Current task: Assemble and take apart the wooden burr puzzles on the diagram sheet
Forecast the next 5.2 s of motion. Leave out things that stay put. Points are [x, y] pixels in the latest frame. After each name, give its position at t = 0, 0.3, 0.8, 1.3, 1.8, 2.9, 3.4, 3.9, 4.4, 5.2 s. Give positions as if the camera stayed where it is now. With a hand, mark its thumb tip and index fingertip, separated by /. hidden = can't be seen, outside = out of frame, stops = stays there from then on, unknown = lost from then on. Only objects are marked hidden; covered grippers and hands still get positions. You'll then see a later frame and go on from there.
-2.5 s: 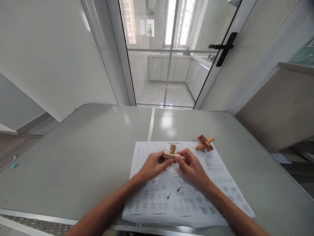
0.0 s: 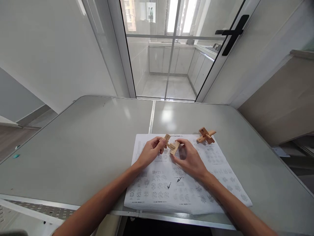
pale wooden burr puzzle: [171, 145] [172, 146] [170, 149] [167, 150] [169, 152] [171, 153] [171, 154] [171, 155] [171, 157] [188, 133]
left hand: [166, 139]/[167, 146] [168, 141]/[169, 148] [167, 141]/[172, 144] [177, 162]/[175, 145] [178, 165]/[179, 148] [175, 163]/[176, 146] [175, 164]/[178, 146] [175, 165]/[178, 145] [173, 164]/[177, 148] [173, 154]/[172, 139]
right hand: [173, 154]/[176, 142] [176, 153]/[178, 140] [176, 155]/[172, 145] [176, 156]/[170, 147] [176, 159]/[170, 149] [181, 145]/[173, 140] [177, 152]/[171, 147] [178, 149]/[173, 149] [177, 149]/[177, 158] [189, 135]/[189, 141]

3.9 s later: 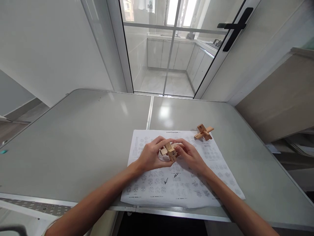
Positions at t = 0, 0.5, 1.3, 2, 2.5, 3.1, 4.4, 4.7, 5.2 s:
pale wooden burr puzzle: [168, 151] [169, 154] [186, 130] [189, 131] stops
brown wooden burr puzzle (slotted main piece): [204, 132] [204, 132] [204, 132] [204, 132] [204, 132] [202, 130] [176, 142] [172, 146] [170, 151]
left hand: [172, 161]/[175, 141] [170, 161]/[175, 144] [170, 150]/[170, 135] [166, 147]/[169, 147] [167, 147]/[168, 148] [166, 147]/[169, 149] [170, 153]/[168, 134] [173, 162]/[170, 131] [169, 171]/[172, 137]
right hand: [175, 146]/[171, 145] [175, 145]/[175, 154] [186, 131]/[186, 138] [183, 134]/[184, 137] [196, 129]/[196, 141] [208, 127]/[205, 139] [177, 146]/[183, 150] [173, 152]/[175, 155] [169, 157]/[165, 161]

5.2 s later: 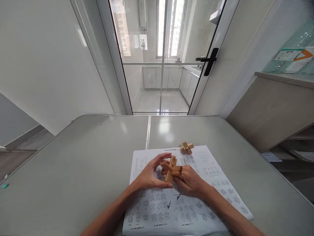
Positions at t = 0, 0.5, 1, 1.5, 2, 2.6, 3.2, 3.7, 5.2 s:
brown wooden burr puzzle (slotted main piece): [171, 170] [171, 168] [168, 163] [168, 164] [167, 165] [167, 163] [166, 163] [171, 169] [174, 159]
left hand: [173, 192]/[171, 155] [174, 189]/[170, 155] [174, 178]/[166, 151] [175, 179]/[167, 152] [174, 180]/[167, 153] [175, 179]/[166, 151] [174, 178]/[166, 150] [177, 184]/[173, 158] [152, 151]/[150, 156]
right hand: [171, 176]/[168, 181] [172, 173]/[177, 184] [174, 164]/[172, 167] [176, 164]/[173, 164] [176, 164]/[173, 164] [175, 167]/[172, 166] [179, 161]/[178, 166] [175, 163]/[178, 173] [179, 156]/[182, 167]

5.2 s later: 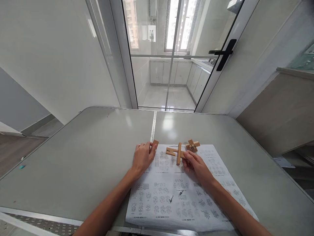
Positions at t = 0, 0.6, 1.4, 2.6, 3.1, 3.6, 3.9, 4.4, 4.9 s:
brown wooden burr puzzle (slotted main piece): [179, 154] [178, 156] [180, 166] [189, 167] [192, 166] [193, 164] [192, 158] [179, 161] [179, 161]
flat brown notched puzzle piece: [173, 152] [173, 155] [175, 163] [179, 164] [180, 163] [181, 163] [172, 148] [169, 153] [167, 156]
left hand: [156, 145]/[154, 150] [162, 147]/[163, 150] [173, 157]/[170, 163] [175, 157]/[172, 164] [175, 158]/[172, 165] [175, 159]/[173, 164] [165, 149]/[164, 154] [166, 154]/[162, 159] [163, 153]/[162, 154]
right hand: [184, 152]/[186, 163] [182, 154]/[186, 164] [189, 164]/[175, 159] [190, 161]/[185, 160] [191, 159]/[185, 158] [192, 157]/[186, 157] [191, 153]/[189, 156] [178, 158]/[181, 164] [179, 158]/[179, 150]

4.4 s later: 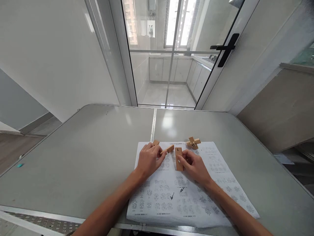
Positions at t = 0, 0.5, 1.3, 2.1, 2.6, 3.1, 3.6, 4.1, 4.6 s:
brown wooden burr puzzle (slotted main piece): [179, 159] [181, 158] [178, 159] [168, 155] [168, 153] [166, 152] [160, 149] stops
left hand: [166, 151]/[162, 156] [163, 150]/[162, 151] [167, 156]/[166, 142] [170, 161]/[170, 143] [169, 158]/[171, 145] [162, 156]/[166, 144] [159, 154]/[162, 143] [160, 151]/[160, 146] [161, 152]/[162, 146]
right hand: [178, 155]/[181, 161] [179, 155]/[179, 147] [179, 156]/[177, 151] [179, 160]/[172, 156] [178, 161]/[171, 154] [178, 161]/[171, 155] [178, 161]/[171, 155] [180, 158]/[177, 148] [185, 149]/[188, 139]

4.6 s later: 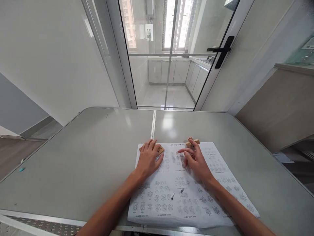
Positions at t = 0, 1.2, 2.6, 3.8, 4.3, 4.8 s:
pale wooden burr puzzle: [193, 143] [176, 158] [174, 159] [173, 160] [175, 164] [170, 156]
left hand: [161, 154]/[162, 148] [178, 171]/[175, 149] [177, 166]/[172, 162] [173, 159]/[175, 165] [176, 169]/[174, 167] [171, 155]/[172, 159]
right hand: [184, 150]/[187, 140] [183, 158]/[183, 163] [181, 163]/[178, 159] [182, 162]/[176, 157] [174, 174]/[173, 155] [180, 163]/[187, 149]

